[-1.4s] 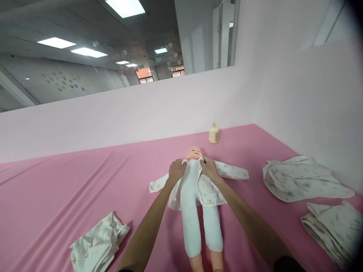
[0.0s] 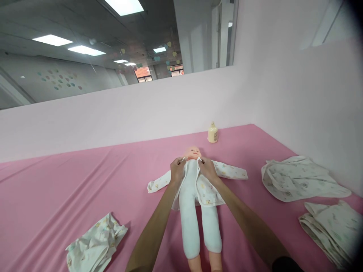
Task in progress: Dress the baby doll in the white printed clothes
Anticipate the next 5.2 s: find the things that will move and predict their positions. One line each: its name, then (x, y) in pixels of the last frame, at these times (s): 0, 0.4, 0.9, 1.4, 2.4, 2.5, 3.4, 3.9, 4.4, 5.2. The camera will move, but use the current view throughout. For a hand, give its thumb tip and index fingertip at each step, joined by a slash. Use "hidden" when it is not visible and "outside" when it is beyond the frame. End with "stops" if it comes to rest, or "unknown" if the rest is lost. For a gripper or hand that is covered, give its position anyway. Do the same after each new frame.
left hand: (187, 158)/(186, 159) (187, 160)/(187, 160) (192, 161)/(195, 166) (191, 162)/(196, 165) (191, 162)/(193, 165) stops
right hand: (200, 161)/(201, 166) (200, 161)/(201, 165) (197, 162)/(200, 166) (195, 163)/(195, 167) (194, 168)/(188, 160) stops

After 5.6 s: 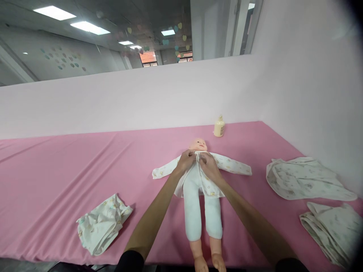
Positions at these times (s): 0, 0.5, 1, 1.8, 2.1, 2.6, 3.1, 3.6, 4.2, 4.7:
left hand: (197, 156)/(197, 155) (189, 162)/(189, 162) (188, 159)/(188, 165) (196, 160)/(197, 158) (197, 161)/(200, 160) (196, 160)/(200, 159) (196, 160)/(199, 159) (196, 160)/(197, 161) (195, 161)/(199, 161) (196, 163)/(200, 162)
right hand: (201, 159)/(197, 154) (203, 166)/(201, 166) (206, 165)/(204, 167) (203, 161)/(203, 165) (201, 161)/(201, 165) (200, 160)/(198, 164) (199, 158)/(199, 161) (197, 159)/(196, 160) (198, 160)/(197, 161) (200, 164)/(199, 168)

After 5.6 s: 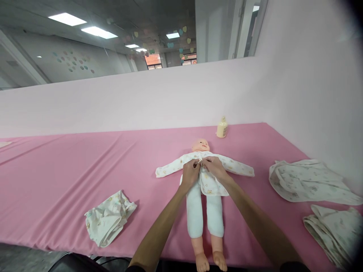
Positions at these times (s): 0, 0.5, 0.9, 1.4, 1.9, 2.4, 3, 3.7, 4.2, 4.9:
left hand: (200, 163)/(203, 164) (200, 161)/(202, 165) (200, 161)/(202, 169) (200, 163)/(199, 171) (197, 163)/(200, 168) (195, 161)/(194, 165) (196, 162)/(195, 168) (198, 158)/(197, 164) (198, 159)/(196, 164) (196, 161)/(195, 166)
right hand: (204, 162)/(202, 165) (204, 161)/(202, 164) (204, 160)/(201, 161) (202, 162)/(198, 165) (202, 166)/(195, 160) (200, 169)/(192, 161) (201, 165)/(198, 162) (203, 169)/(197, 160) (202, 167)/(199, 161) (202, 169)/(197, 164)

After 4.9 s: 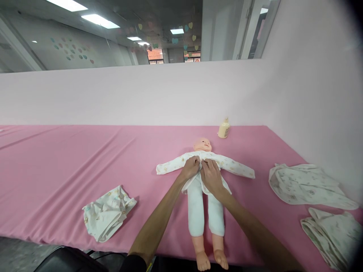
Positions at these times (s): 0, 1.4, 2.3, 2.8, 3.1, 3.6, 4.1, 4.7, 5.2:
left hand: (199, 160)/(197, 165) (200, 166)/(198, 168) (196, 172)/(198, 172) (200, 172)/(203, 174) (202, 173)/(205, 177) (204, 174)/(205, 182) (206, 174)/(208, 181) (204, 175)/(206, 184) (203, 176)/(206, 182)
right hand: (204, 168)/(200, 163) (206, 170)/(205, 161) (212, 177)/(207, 176) (220, 183)/(216, 183) (221, 182)/(217, 183) (217, 180)/(216, 184) (211, 177)/(206, 176) (210, 185)/(204, 173) (210, 186)/(202, 172)

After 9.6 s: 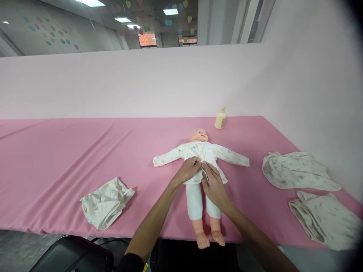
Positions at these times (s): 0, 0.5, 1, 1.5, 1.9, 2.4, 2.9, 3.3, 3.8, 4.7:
left hand: (201, 163)/(200, 168) (201, 180)/(201, 176) (197, 179)/(197, 184) (192, 188)/(188, 182) (184, 171)/(183, 172) (183, 152)/(182, 156) (182, 162)/(180, 168) (183, 154)/(181, 158) (182, 154)/(183, 151) (114, 199)/(114, 203)
right hand: (206, 177)/(203, 162) (212, 179)/(210, 183) (208, 183)/(205, 185) (219, 182)/(218, 177) (223, 158)/(223, 161) (219, 156)/(220, 162) (219, 171)/(220, 174) (218, 160)/(219, 162) (217, 158)/(213, 154) (219, 160)/(215, 158)

